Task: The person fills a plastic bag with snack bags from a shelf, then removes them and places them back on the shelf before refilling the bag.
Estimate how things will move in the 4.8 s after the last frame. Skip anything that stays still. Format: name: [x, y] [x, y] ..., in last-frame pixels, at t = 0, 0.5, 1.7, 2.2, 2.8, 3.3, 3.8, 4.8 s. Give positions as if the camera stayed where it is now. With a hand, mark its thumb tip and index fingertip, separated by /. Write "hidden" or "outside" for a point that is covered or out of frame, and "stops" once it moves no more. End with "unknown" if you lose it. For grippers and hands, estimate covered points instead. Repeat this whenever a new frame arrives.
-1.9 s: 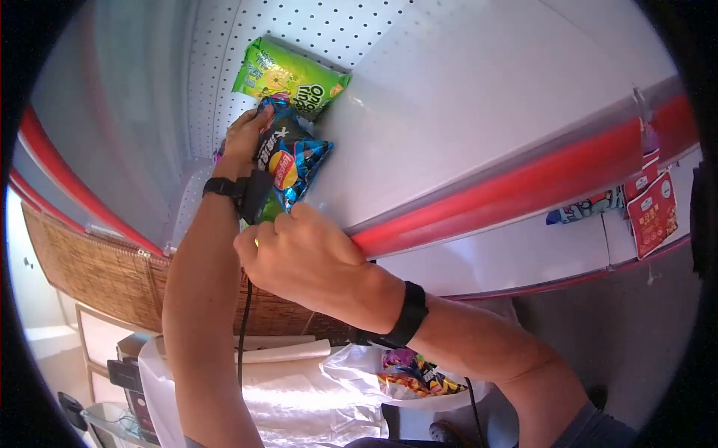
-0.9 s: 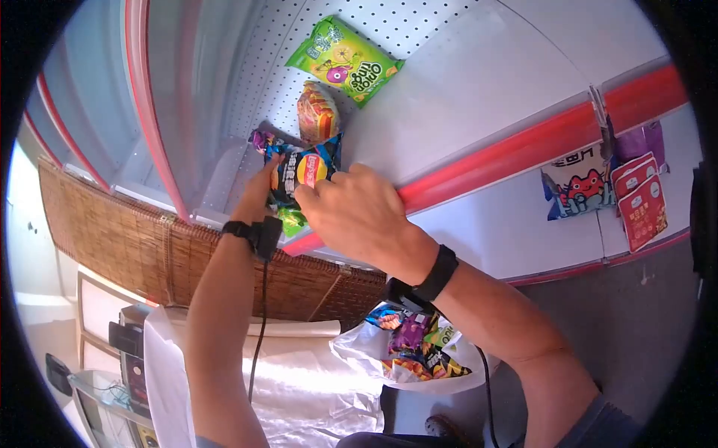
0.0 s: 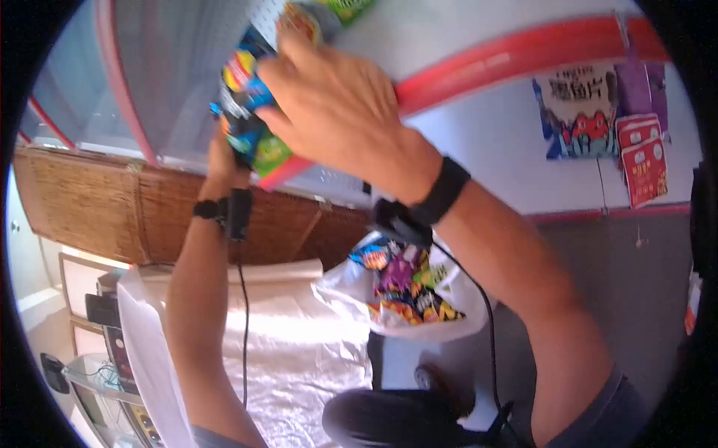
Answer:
blue and black Lay's chip bag: [245, 95] [267, 223] [346, 287] [362, 297] [369, 300] [364, 291] stops
green snack bag: [269, 153] [320, 236] [413, 307] stops
left hand: [225, 110]/[249, 103] [250, 247]/[261, 226] [333, 298]/[332, 299] [310, 296]/[316, 295] [308, 296]/[316, 293] [305, 295]/[315, 291] [303, 286]/[317, 295] [255, 70]/[241, 61]
right hand: [273, 108]/[283, 80] [246, 168]/[251, 149] [305, 259]/[299, 253] [320, 286]/[319, 283] [358, 295]/[354, 287] [354, 309]/[353, 296] [274, 193]/[274, 182] [302, 131]/[310, 133]

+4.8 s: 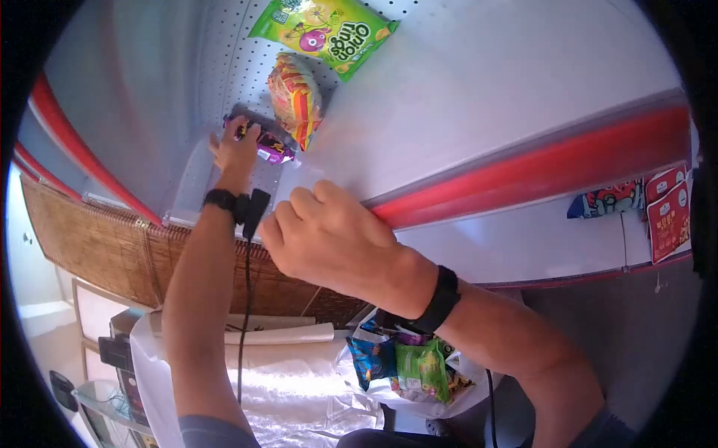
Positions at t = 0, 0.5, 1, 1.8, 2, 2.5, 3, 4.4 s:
orange and yellow striped snack bag: [295, 99] [295, 99] [305, 92] [293, 93] [285, 97] [223, 108] [221, 294] [420, 357]
purple snack bag: [261, 141] [263, 132] [294, 143] [286, 153] [284, 156] [265, 165] [286, 173] [235, 285]
left hand: [255, 129]/[241, 118] [248, 115]/[241, 115] [329, 85]/[275, 63] [295, 90]/[283, 85] [282, 98]/[274, 92] [196, 120]/[199, 116] [190, 317]/[205, 287] [408, 379]/[401, 357]
right hand: [294, 231]/[302, 236] [293, 230]/[302, 234] [293, 236]/[301, 238] [295, 236]/[303, 237] [294, 236]/[304, 237] [294, 241]/[301, 238] [293, 237]/[294, 225] [248, 275]/[258, 269]

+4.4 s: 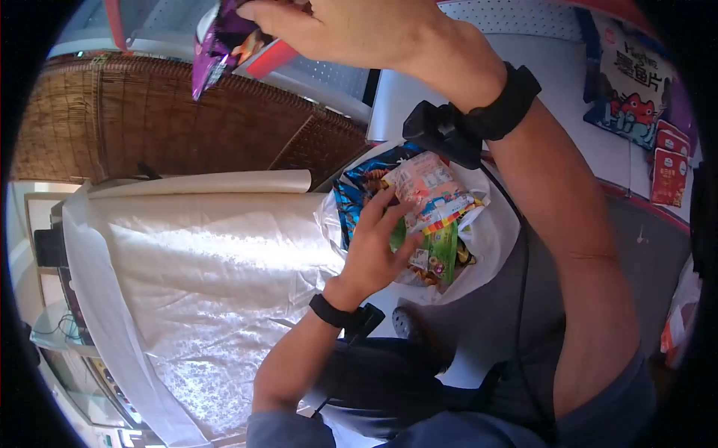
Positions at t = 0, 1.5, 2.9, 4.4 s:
green onion rings bag: hidden hidden outside [379, 201]
purple snack bag: [227, 39] [365, 220] stops
left hand: [416, 238]/[411, 206] [321, 205]/[304, 190] outside [346, 204]/[338, 209]
right hand: [266, 3]/[284, 2] [327, 143]/[323, 124] unknown

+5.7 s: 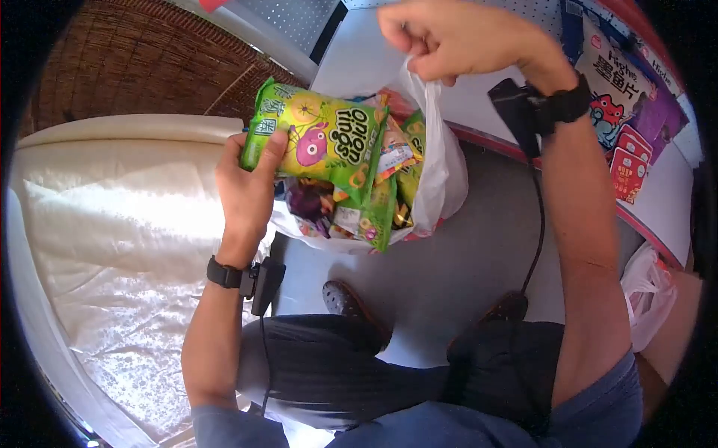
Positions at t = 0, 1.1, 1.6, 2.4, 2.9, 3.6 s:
white plastic bag: [381, 174] [354, 166] [346, 166] [340, 179] [349, 183] [350, 188]
left hand: [283, 135]/[271, 145] [249, 147]/[226, 134] [166, 174]/[171, 177] [217, 181]/[201, 173] [324, 283]/[321, 261] [312, 277]/[320, 265]
right hand: [422, 74]/[421, 57] [382, 55]/[389, 34] [343, 39]/[362, 19] [314, 69]/[313, 57] [309, 70]/[308, 60] [308, 77]/[314, 61]

